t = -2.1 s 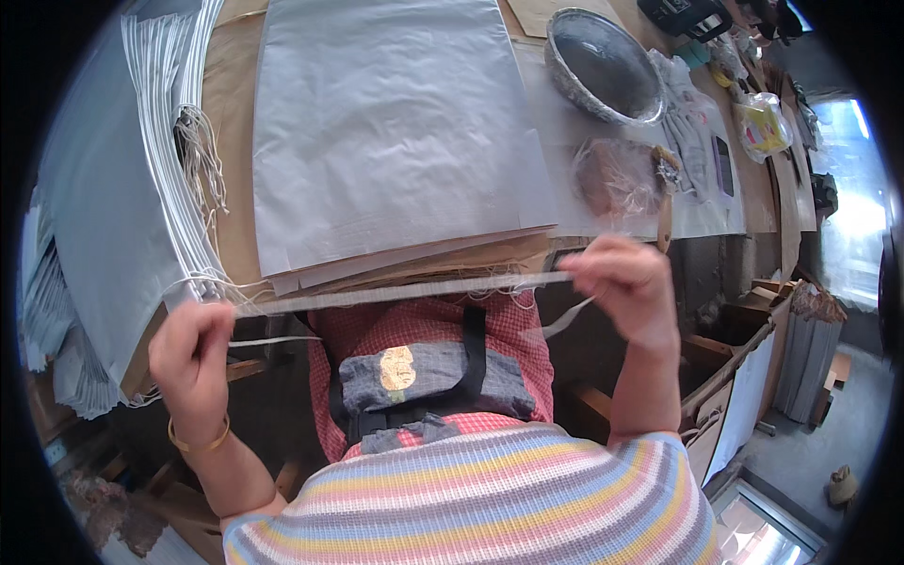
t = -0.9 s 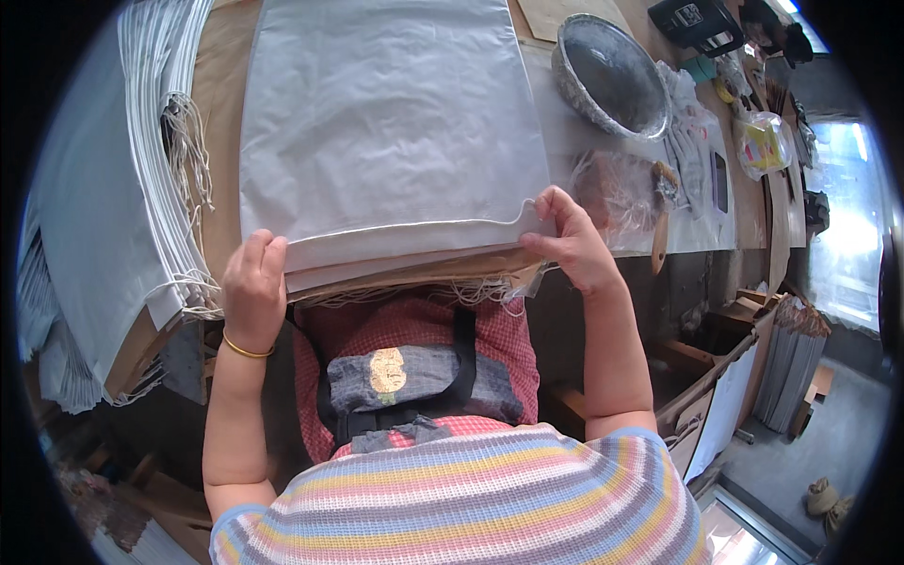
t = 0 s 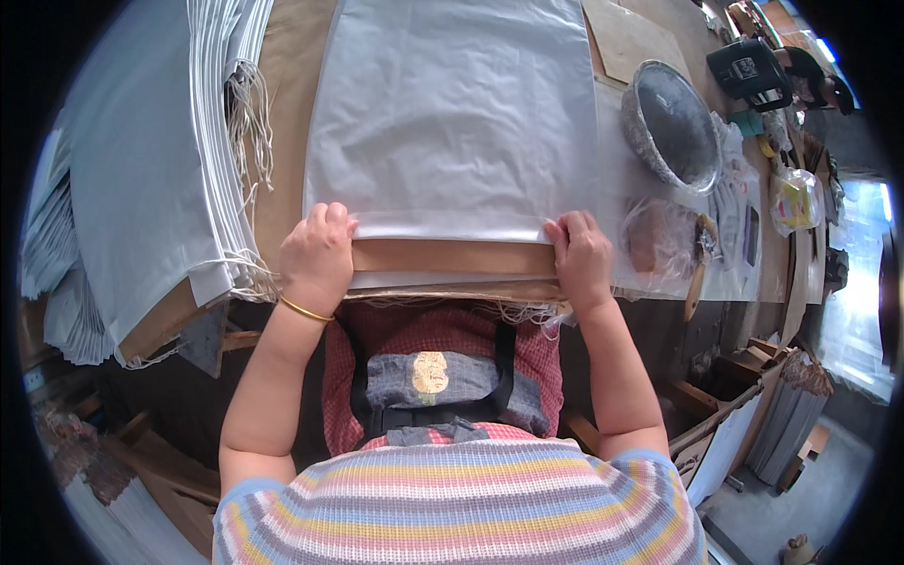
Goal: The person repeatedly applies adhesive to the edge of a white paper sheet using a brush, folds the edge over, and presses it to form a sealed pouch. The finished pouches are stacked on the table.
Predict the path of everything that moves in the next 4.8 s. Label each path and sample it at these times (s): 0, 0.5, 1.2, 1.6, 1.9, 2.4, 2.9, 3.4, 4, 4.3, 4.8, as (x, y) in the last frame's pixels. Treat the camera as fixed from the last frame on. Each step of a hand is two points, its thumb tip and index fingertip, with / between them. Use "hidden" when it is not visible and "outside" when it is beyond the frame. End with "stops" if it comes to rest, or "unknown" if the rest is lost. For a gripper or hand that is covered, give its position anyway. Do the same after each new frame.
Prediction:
white paper bag: (452, 127) (459, 116) (457, 76) (377, 61) (102, 144) (118, 182) stops
white string: hidden hidden hidden hidden hidden hidden hidden hidden hidden (407, 321) (402, 346)
wooden-handled glue brush: (699, 266) (699, 266) (699, 266) (699, 266) (699, 266) (699, 266) (699, 266) (712, 242) (689, 294) (434, 260) (549, 256)
left hand: (347, 221)/(335, 218) (386, 286)/(332, 209) (332, 231)/(298, 197) (258, 296)/(257, 299) (101, 341)/(113, 343) (381, 417)/(377, 385) (316, 383)/(308, 383) (366, 307)/(380, 288) (370, 297)/(378, 282) (347, 347)/(345, 342) (336, 301)/(333, 294)
right hand: (551, 224)/(560, 218) (543, 249)/(594, 214) (587, 237)/(584, 221) (565, 238)/(565, 217) (262, 212)/(251, 168) (491, 401)/(479, 371) (590, 347)/(591, 341) (711, 262)/(704, 230) (712, 282)/(711, 279) (417, 248)/(427, 261) (546, 234)/(555, 254)

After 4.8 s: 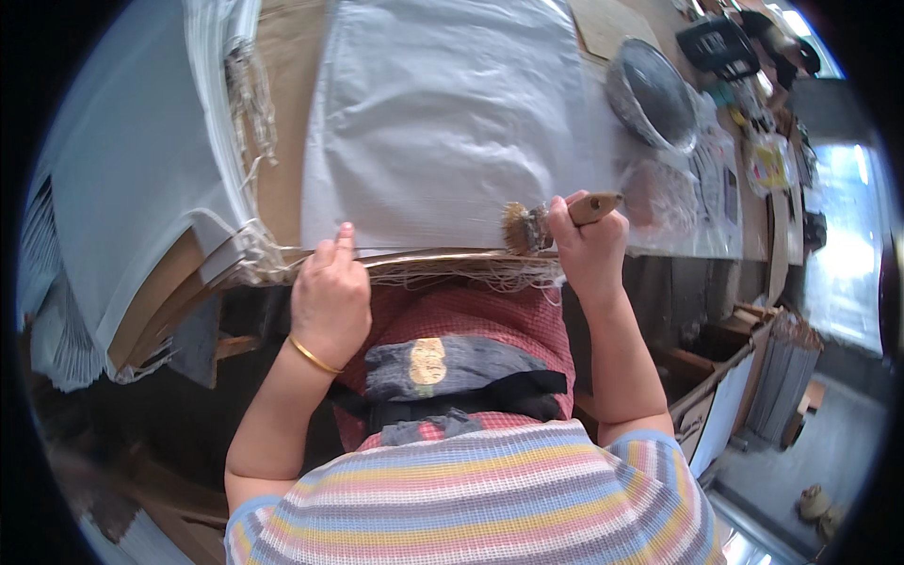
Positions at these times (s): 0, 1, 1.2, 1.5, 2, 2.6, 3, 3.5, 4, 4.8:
white paper bag: (445, 120) (445, 120) (445, 120) (445, 120) (445, 120) (446, 111) (444, 108) (445, 107) (458, 75) (180, 65)
white string: (425, 319) (433, 383) (478, 309) (463, 218) (472, 219) (460, 220) hidden hidden hidden hidden
wooden-handled glue brush: (558, 220) (681, 214) stops
left hand: (351, 284)/(348, 277) (381, 412)/(379, 411) (272, 310)/(276, 316) (325, 216)/(320, 214) (314, 211)/(310, 201) (365, 257)/(369, 223) (339, 224)/(332, 220) (446, 282)/(417, 194) (380, 239)/(334, 178) (157, 351)/(163, 355)
right hand: (553, 201)/(561, 220) (497, 361)/(480, 350) (604, 314)/(598, 299) (573, 228)/(573, 224) (577, 240)/(588, 231) (565, 247)/(567, 217) (549, 219)/(550, 221) (444, 268)/(469, 194) (567, 215)/(577, 195) (433, 182)/(419, 166)

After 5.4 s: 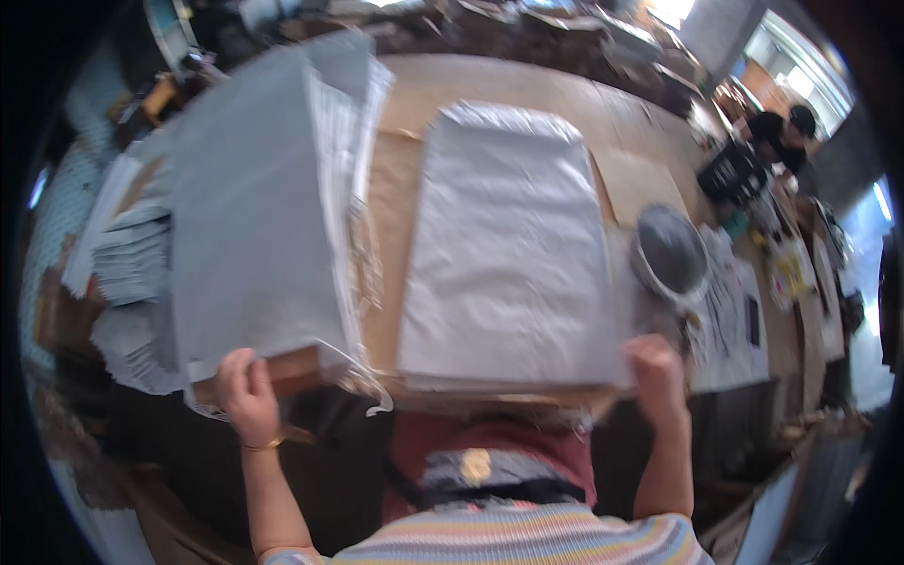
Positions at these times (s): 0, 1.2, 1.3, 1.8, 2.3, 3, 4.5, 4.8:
white paper bag: (254, 233) (290, 257) stops
white string: hidden (507, 423) (507, 423) (473, 413) hidden hidden (523, 359) (522, 360)
wooden-handled glue brush: (689, 343) (695, 262) (706, 262) (504, 367) (494, 353) (651, 338) (694, 365) (694, 365)
left hand: (258, 361)/(247, 353) (446, 432)/(451, 424) (448, 434)/(452, 427) (425, 419)/(421, 415) (431, 406)/(428, 401) (425, 403)/(419, 404) (415, 355)/(415, 347) (414, 357)/(422, 347)
right hand: (635, 361)/(627, 353) (700, 251)/(703, 265) (705, 247)/(707, 261) (502, 376)/(499, 366) (491, 358)/(498, 357) (660, 334)/(655, 330) (610, 370)/(618, 365) (591, 379)/(612, 373)

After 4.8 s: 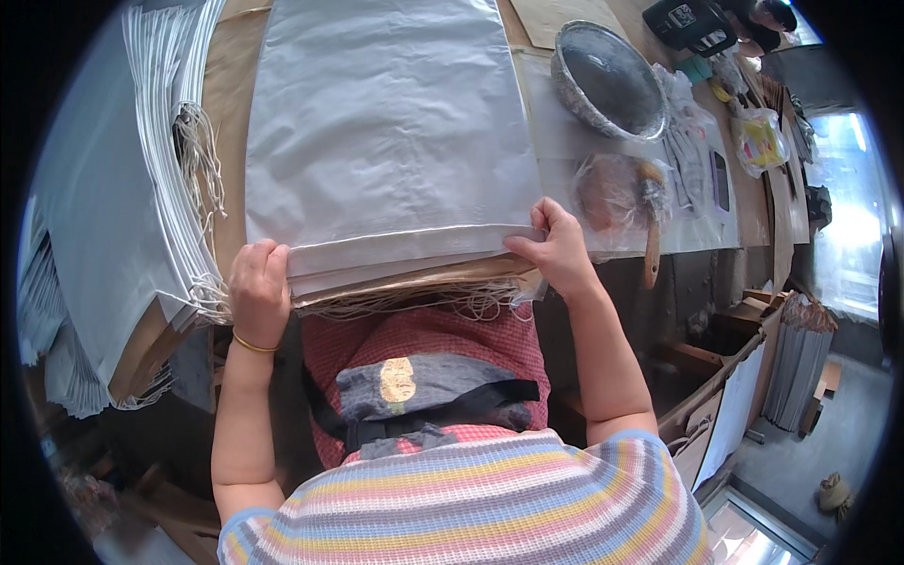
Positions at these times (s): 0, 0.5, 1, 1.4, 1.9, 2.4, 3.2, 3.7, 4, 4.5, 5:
white paper bag: (388, 127) (384, 122) (377, 117) (385, 105) (381, 91) (118, 151) (86, 255) stops
white string: (410, 230) (391, 235) hidden hidden hidden hidden hidden hidden hidden hidden hidden
wooden-handled glue brush: (653, 223) (653, 223) (653, 223) (653, 223) (653, 223) (653, 223) (652, 214) (656, 241) (559, 241) (353, 228) (519, 205)
left hand: (281, 261)/(283, 247) (299, 280)/(299, 250) (313, 240)/(294, 221) (336, 289)/(275, 224) (284, 265)/(265, 249) (146, 385)/(148, 384) (262, 357)/(254, 361) (369, 312)/(374, 299) (370, 315)/(372, 311) (312, 322)/(309, 316) (309, 316)/(306, 316)
right hand: (512, 241)/(541, 231) (495, 228)/(494, 220) (463, 213)/(471, 175) (493, 233)/(534, 194) (580, 237)/(565, 198) (365, 209)/(352, 185) (674, 244)/(657, 213) (667, 242)/(679, 243) (578, 210)/(576, 220) (326, 207)/(340, 222) (506, 170)/(524, 193)

